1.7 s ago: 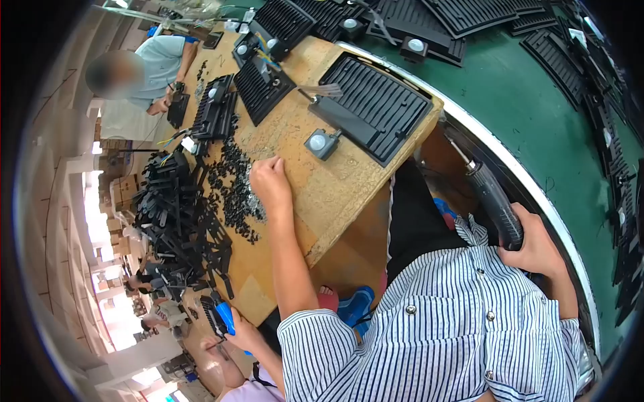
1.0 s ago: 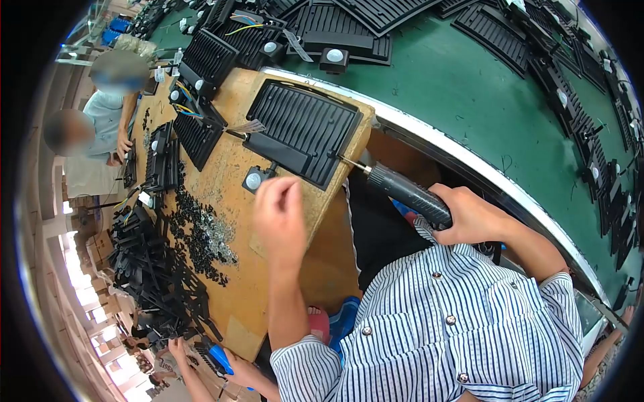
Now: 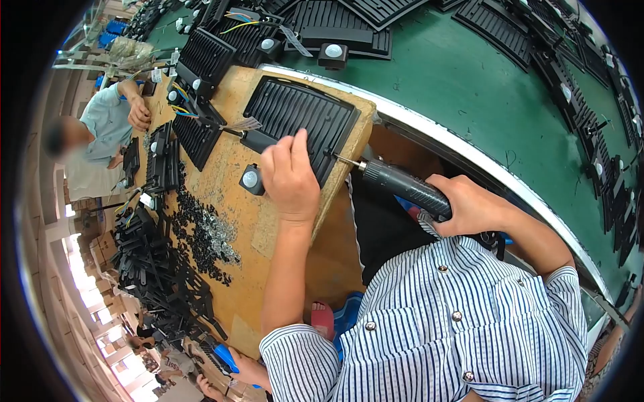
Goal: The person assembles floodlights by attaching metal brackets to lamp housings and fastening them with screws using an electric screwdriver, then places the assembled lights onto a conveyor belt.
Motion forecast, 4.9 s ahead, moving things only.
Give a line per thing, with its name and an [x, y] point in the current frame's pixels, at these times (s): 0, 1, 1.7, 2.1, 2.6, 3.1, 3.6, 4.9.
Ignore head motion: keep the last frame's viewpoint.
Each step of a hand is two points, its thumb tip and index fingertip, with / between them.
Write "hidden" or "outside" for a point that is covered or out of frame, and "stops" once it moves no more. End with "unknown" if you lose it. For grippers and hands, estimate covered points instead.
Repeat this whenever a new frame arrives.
black electric screwdriver: [402, 186] [406, 187] [422, 194] [427, 195] [428, 192] [431, 205] [430, 216] [408, 215]
small black screw: hidden hidden hidden hidden hidden hidden [355, 184] [324, 181]
left hand: [297, 149]/[300, 128] [340, 166]/[337, 164] [317, 155]/[315, 158] [245, 229]/[244, 237] [213, 213]/[208, 211] [205, 207]/[201, 205] [351, 189]/[357, 179] [332, 194]/[338, 177]
right hand: [440, 224]/[428, 192] [440, 228]/[428, 197] [456, 236]/[446, 206] [454, 235]/[447, 209] [455, 235]/[447, 206] [462, 249]/[452, 216] [465, 255]/[451, 220] [441, 256]/[429, 225]

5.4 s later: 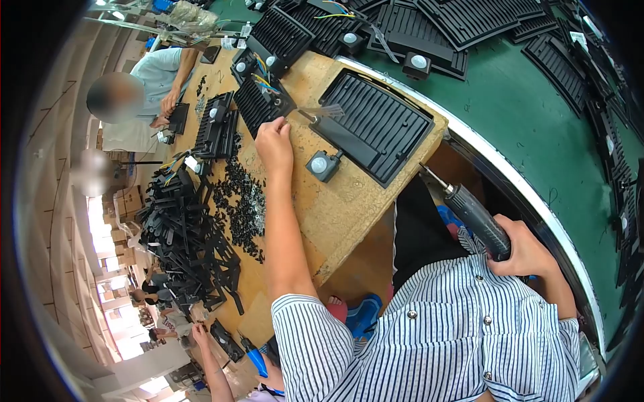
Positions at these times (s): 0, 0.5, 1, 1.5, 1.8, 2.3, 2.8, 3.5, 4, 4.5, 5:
black electric screwdriver: [476, 219] [470, 218] [456, 204] [456, 205] [456, 203] [474, 207] [480, 207] [484, 207] [493, 223] [488, 150] [506, 181]
black floodlight with sensor: [372, 125] [372, 125] [372, 125] [372, 125] [373, 123] [385, 121] [389, 124] [389, 124] [384, 124] [406, 143] [410, 154]
small black screw: [422, 165] [417, 168] [402, 160] [403, 156] [398, 156] [415, 158] [422, 162] [422, 161] hidden hidden hidden
left hand: [286, 124]/[281, 119] [282, 123]/[276, 123] [393, 153]/[391, 152] [393, 159]/[395, 153] [381, 151]/[383, 138] [392, 145]/[397, 142] [397, 145]/[401, 144] [401, 145]/[404, 145] [395, 142]/[397, 142] [415, 234]/[416, 223] [408, 194]/[415, 180]
right hand: [493, 263]/[486, 234] [492, 259]/[487, 231] [480, 243]/[474, 214] [478, 246]/[472, 218] [479, 243]/[474, 210] [495, 251]/[492, 219] [506, 245]/[501, 218] [518, 244]/[505, 231] [516, 268]/[509, 245] [471, 193]/[468, 145] [484, 230]/[484, 175]

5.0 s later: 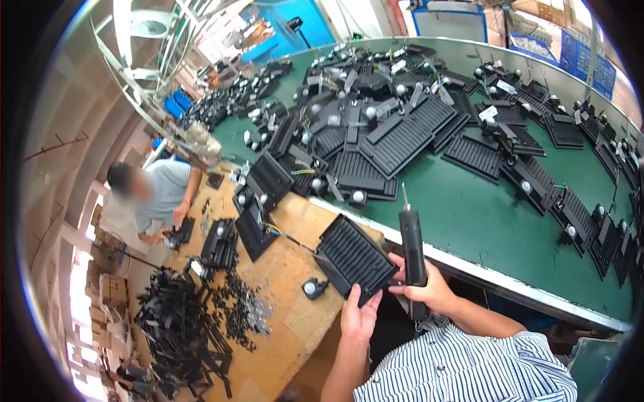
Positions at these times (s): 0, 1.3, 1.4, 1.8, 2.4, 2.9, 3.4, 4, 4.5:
black electric screwdriver: [413, 256] [455, 135] [452, 137] [457, 143] [568, 213] [595, 284] [591, 287] [556, 251] [512, 234]
black floodlight with sensor: [355, 259] [244, 139] [242, 144] hidden hidden hidden hidden hidden hidden
black floodlight with sensor and label: [574, 219] [574, 219] [574, 219] [574, 219] [574, 219] [574, 221] [510, 223] [330, 257] [341, 240]
left hand: [356, 286]/[362, 277] [234, 143]/[241, 143] [232, 147]/[239, 147] [240, 150]/[236, 151] [416, 124]/[419, 123] [563, 204]/[556, 204] [473, 199]/[467, 201] [279, 235]/[286, 242] [302, 222]/[300, 222]
right hand: [402, 291]/[398, 258] [438, 144]/[455, 152] [435, 147]/[452, 154] [441, 155]/[451, 156] [556, 229]/[555, 217] [582, 288]/[587, 279] [574, 289]/[585, 279] [537, 268]/[544, 246] [494, 258]/[499, 239]

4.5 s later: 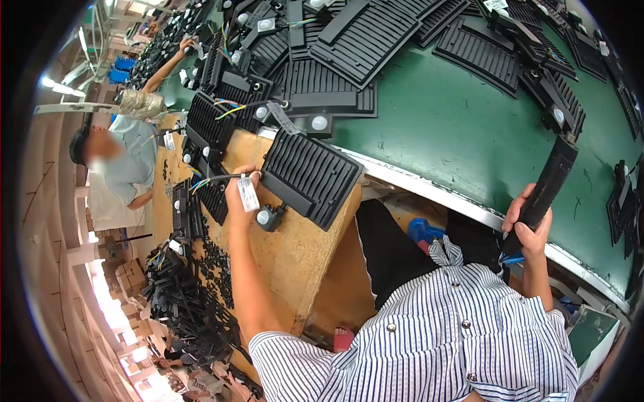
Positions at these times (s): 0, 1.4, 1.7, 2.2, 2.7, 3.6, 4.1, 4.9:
black electric screwdriver: [543, 191] [534, 189] [531, 190] [432, 255] [427, 255] [443, 250] [444, 252] [465, 226]
black floodlight with sensor and label: [310, 178] [301, 194] stops
small black screw: hidden hidden hidden hidden [351, 221] [387, 223] [378, 219] [421, 155]
left hand: [255, 172]/[254, 170] [233, 256]/[230, 253] [232, 253]/[230, 249] [324, 244]/[326, 224] [347, 228]/[353, 207] [379, 224]/[387, 219] [373, 223]/[378, 219] [325, 185]/[280, 179]
right hand: [517, 223]/[523, 188] [511, 218]/[516, 186] [508, 223]/[515, 191] [454, 293]/[446, 267] [454, 293]/[445, 266] [468, 289]/[461, 259] [468, 290]/[464, 257] [469, 269]/[470, 244]

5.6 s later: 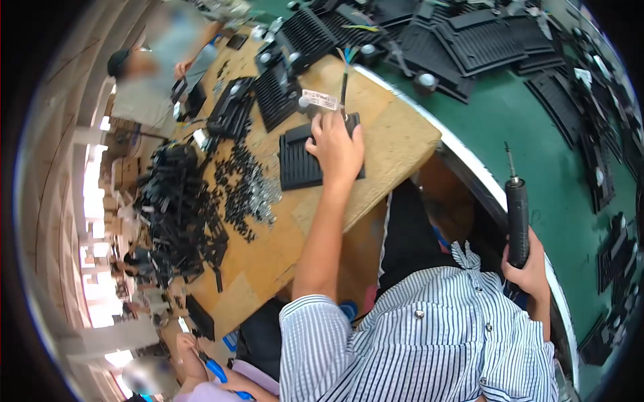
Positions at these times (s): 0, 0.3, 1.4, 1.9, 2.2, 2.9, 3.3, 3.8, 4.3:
black electric screwdriver: [517, 221] [527, 221] [524, 223] [518, 225] [508, 226] [495, 224] [495, 228] [500, 230] [501, 232]
black floodlight with sensor and label: [320, 154] [342, 135] [383, 131] stops
black U-shaped metal bracket: hidden hidden [156, 232] [311, 163] [330, 137] [340, 139] [352, 144] stops
small black screw: [506, 146] [525, 144] [518, 145] [508, 147] [489, 152] [469, 156] [467, 159] [476, 161] [483, 167]
left hand: [360, 128]/[341, 114] [359, 149]/[350, 128] [181, 250]/[193, 252] [317, 167]/[321, 163] [333, 146]/[329, 122] [353, 139]/[344, 152] [366, 158]/[366, 151] [363, 148]/[357, 140] [293, 170]/[286, 162]
right hand: [505, 263]/[512, 238] [511, 262]/[518, 235] [510, 269]/[517, 240] [506, 271]/[511, 241] [503, 271]/[505, 246] [494, 267]/[498, 245] [495, 270]/[499, 248] stops

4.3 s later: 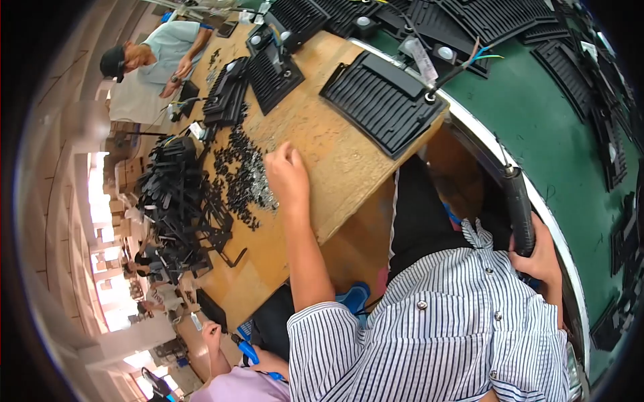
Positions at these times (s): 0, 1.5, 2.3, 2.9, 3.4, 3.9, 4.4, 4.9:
black electric screwdriver: [519, 209] [489, 202] [469, 185] [471, 185] [474, 183] [477, 183] [480, 180] [481, 179]
black U-shaped metal bracket: [350, 119] [350, 119] [350, 119] [350, 119] [331, 119] [333, 118] [333, 93] [346, 89]
small black screw: [497, 139] [448, 136] [424, 127] [427, 124] stops
left hand: [294, 152]/[285, 144] [370, 108]/[371, 106] [407, 109]/[405, 105] [365, 102]/[348, 76] [322, 81]/[319, 80] [326, 75]/[324, 73] [343, 71]/[331, 66] [369, 76]/[343, 64]
right hand: [514, 253]/[516, 227] [501, 249]/[500, 220] [485, 231]/[485, 199] [486, 231]/[487, 199] [489, 228]/[488, 200] [492, 226]/[495, 195] [500, 226]/[503, 193] [502, 226]/[505, 196]

